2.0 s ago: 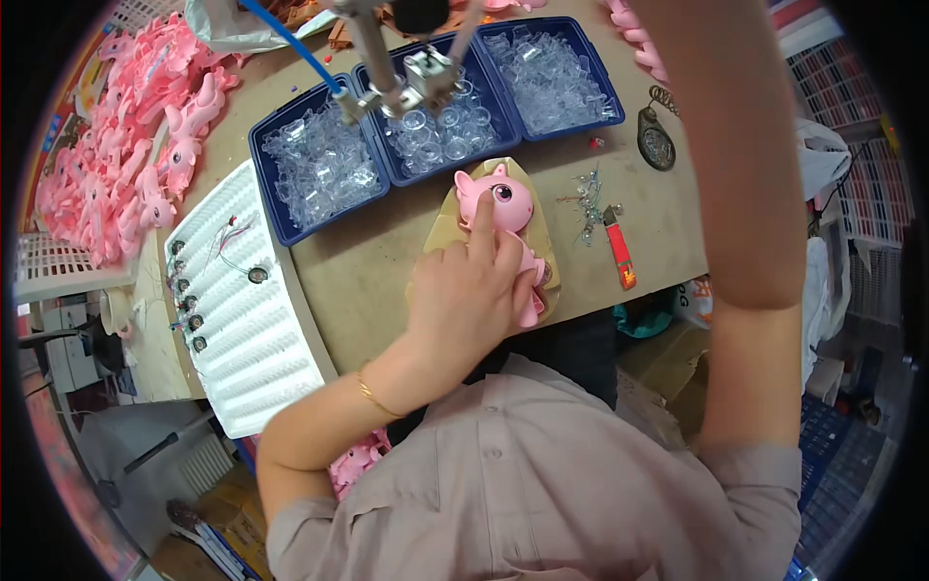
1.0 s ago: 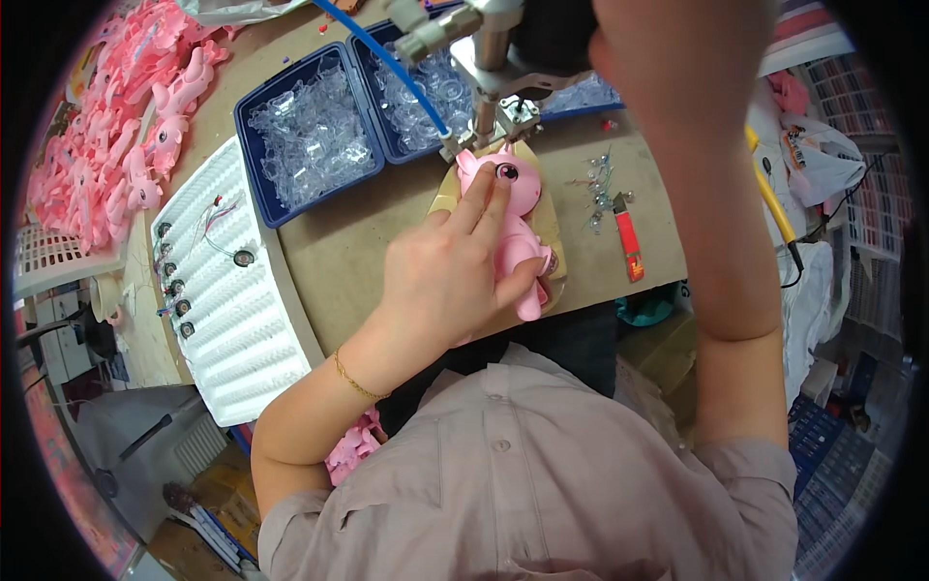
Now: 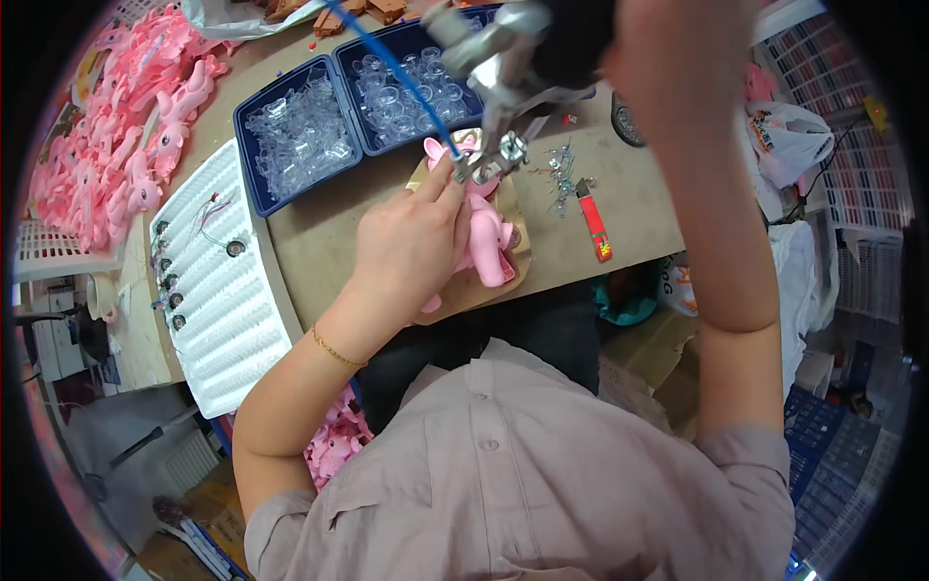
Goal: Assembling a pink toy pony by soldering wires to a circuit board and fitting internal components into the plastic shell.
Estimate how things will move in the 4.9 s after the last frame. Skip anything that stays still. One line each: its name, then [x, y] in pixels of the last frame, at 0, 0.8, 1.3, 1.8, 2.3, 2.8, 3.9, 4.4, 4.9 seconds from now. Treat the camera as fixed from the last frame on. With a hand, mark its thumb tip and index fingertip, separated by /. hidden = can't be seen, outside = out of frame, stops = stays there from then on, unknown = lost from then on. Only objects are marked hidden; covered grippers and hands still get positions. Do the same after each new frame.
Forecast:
black hanging power screwdriver: [540, 51] [662, 74] [611, 25] outside [588, 14] [661, 5] outside outside outside
small clear plastic insert: hidden hidden hidden hidden [273, 199] hidden [355, 257] [440, 240] [446, 240]
left hand: [460, 207]/[458, 167] [455, 210]/[461, 168] [311, 132]/[317, 127] [314, 119]/[303, 118] [268, 195]/[274, 184] [435, 352]/[433, 334] [347, 272]/[358, 246] [433, 265]/[410, 223] [432, 275]/[420, 227]

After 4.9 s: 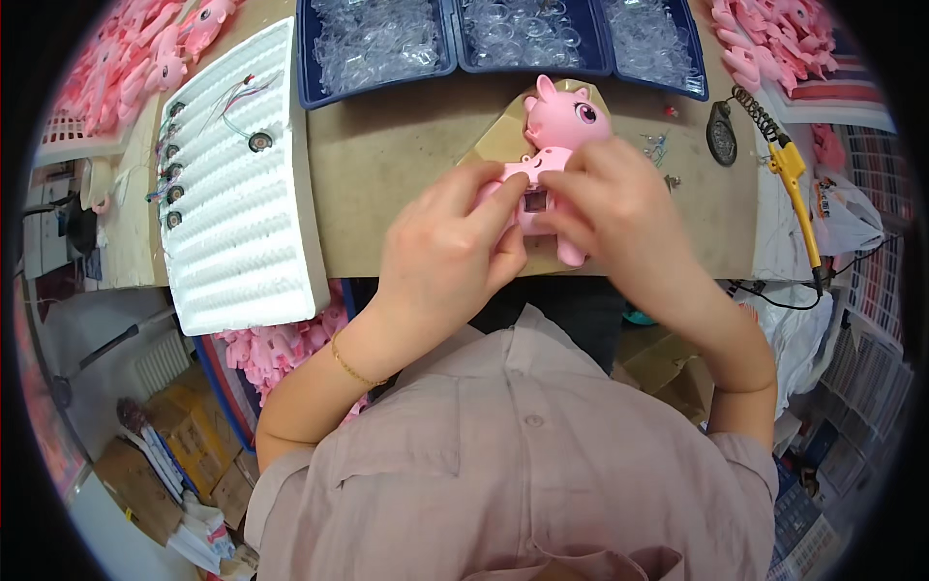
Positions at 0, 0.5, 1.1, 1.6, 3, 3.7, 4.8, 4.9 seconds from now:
assembled pink toy pony: [544, 174] [550, 162] [482, 169] [456, 208] [461, 238] hidden hidden hidden
left hand: [505, 233]/[511, 175] [503, 251]/[512, 201] [440, 226]/[486, 160] [468, 293]/[485, 213] [445, 325]/[443, 234] [249, 382]/[241, 366] outside outside
right hand: [553, 219]/[549, 178] [540, 243]/[538, 214] [666, 39]/[656, 26] [514, 285]/[509, 249] [631, 265]/[541, 128] outside unknown

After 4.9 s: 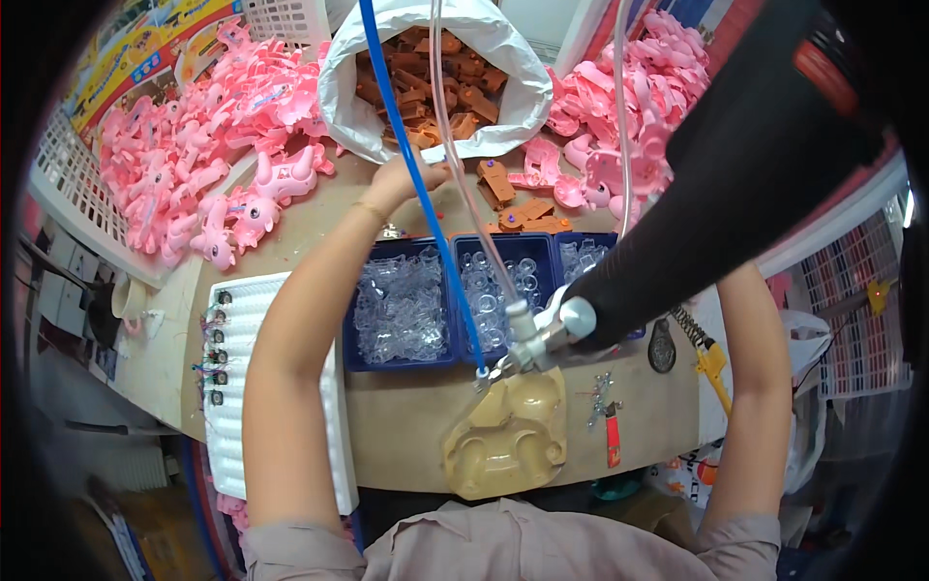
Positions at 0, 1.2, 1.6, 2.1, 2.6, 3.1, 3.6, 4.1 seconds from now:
orange gearbox module: hidden [485, 472] [501, 464] [521, 502] [529, 440] [514, 443] [522, 437] [522, 437]
wire harness with speaker and LEDs: [293, 336] [293, 336] [293, 336] [293, 336] [293, 336] [298, 318] [350, 414] [455, 459]
small switch with red and green wires: hidden hidden hidden hidden [301, 304] [301, 304] [378, 407] [469, 429]
left hand: [477, 167]/[457, 156] [471, 472]/[471, 449] [496, 482]/[493, 448] [485, 507]/[505, 480] [509, 468]/[498, 437] [290, 322]/[277, 327] [331, 434]/[328, 410] [442, 479]/[432, 442]
right hand: [705, 155]/[702, 149] [532, 479]/[528, 464] [541, 463]/[544, 451] [547, 515]/[546, 482] [566, 427]/[554, 399] [558, 446]/[548, 433] [475, 495]/[464, 484] [469, 469]/[464, 459]

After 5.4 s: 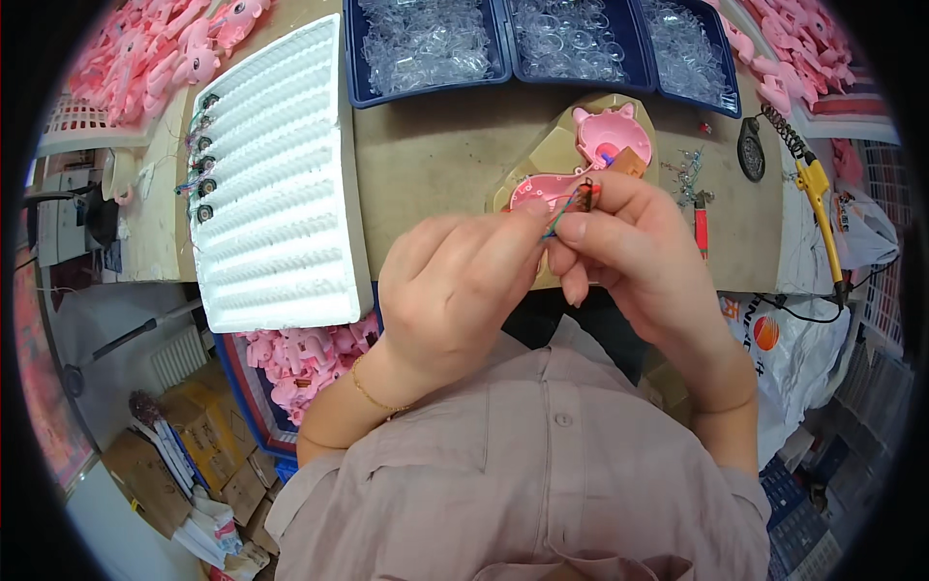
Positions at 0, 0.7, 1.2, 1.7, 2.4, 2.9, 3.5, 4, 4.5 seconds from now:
wire harness with speaker and LEDs: [552, 228] [554, 296] [555, 304] [552, 301] [550, 250] [565, 235] [500, 284] [472, 212] [522, 254]
small switch with red and green wires: [585, 195] [568, 235] [583, 185] [592, 218] [532, 179] [576, 189] [668, 194] [714, 200] [704, 199]
left hand: [519, 245]/[536, 195] [544, 293]/[538, 196] [540, 294]/[531, 238] [544, 299]/[535, 253] [541, 253]/[509, 213] [541, 248]/[552, 220] [519, 301]/[521, 277] [448, 209]/[453, 193] [549, 235]/[545, 219]
right hand: [564, 226]/[550, 214] [594, 219]/[581, 199] [587, 172]/[592, 196] [608, 161]/[591, 176] [566, 239]/[572, 226] [575, 224]/[571, 199] [542, 172]/[527, 169] [737, 214]/[727, 196] [830, 183]/[837, 165]

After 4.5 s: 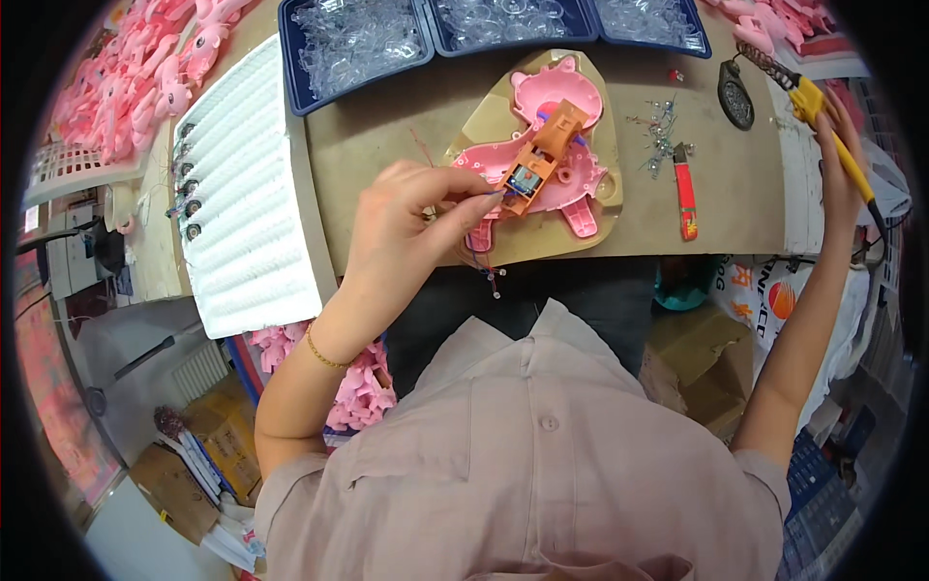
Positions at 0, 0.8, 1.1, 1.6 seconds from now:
wire harness with speaker and LEDs: [467, 232] [468, 224] [471, 219] [485, 249]
yellow soldering gun: [810, 103] [760, 263] [749, 249] [665, 326]
left hand: [488, 208]/[482, 192] [497, 242]/[509, 225] [496, 242]/[505, 228] [494, 220]/[492, 213]
right hand: [825, 121]/[830, 102] [766, 325]/[794, 256] [763, 308]/[783, 240] [656, 411]/[708, 339]

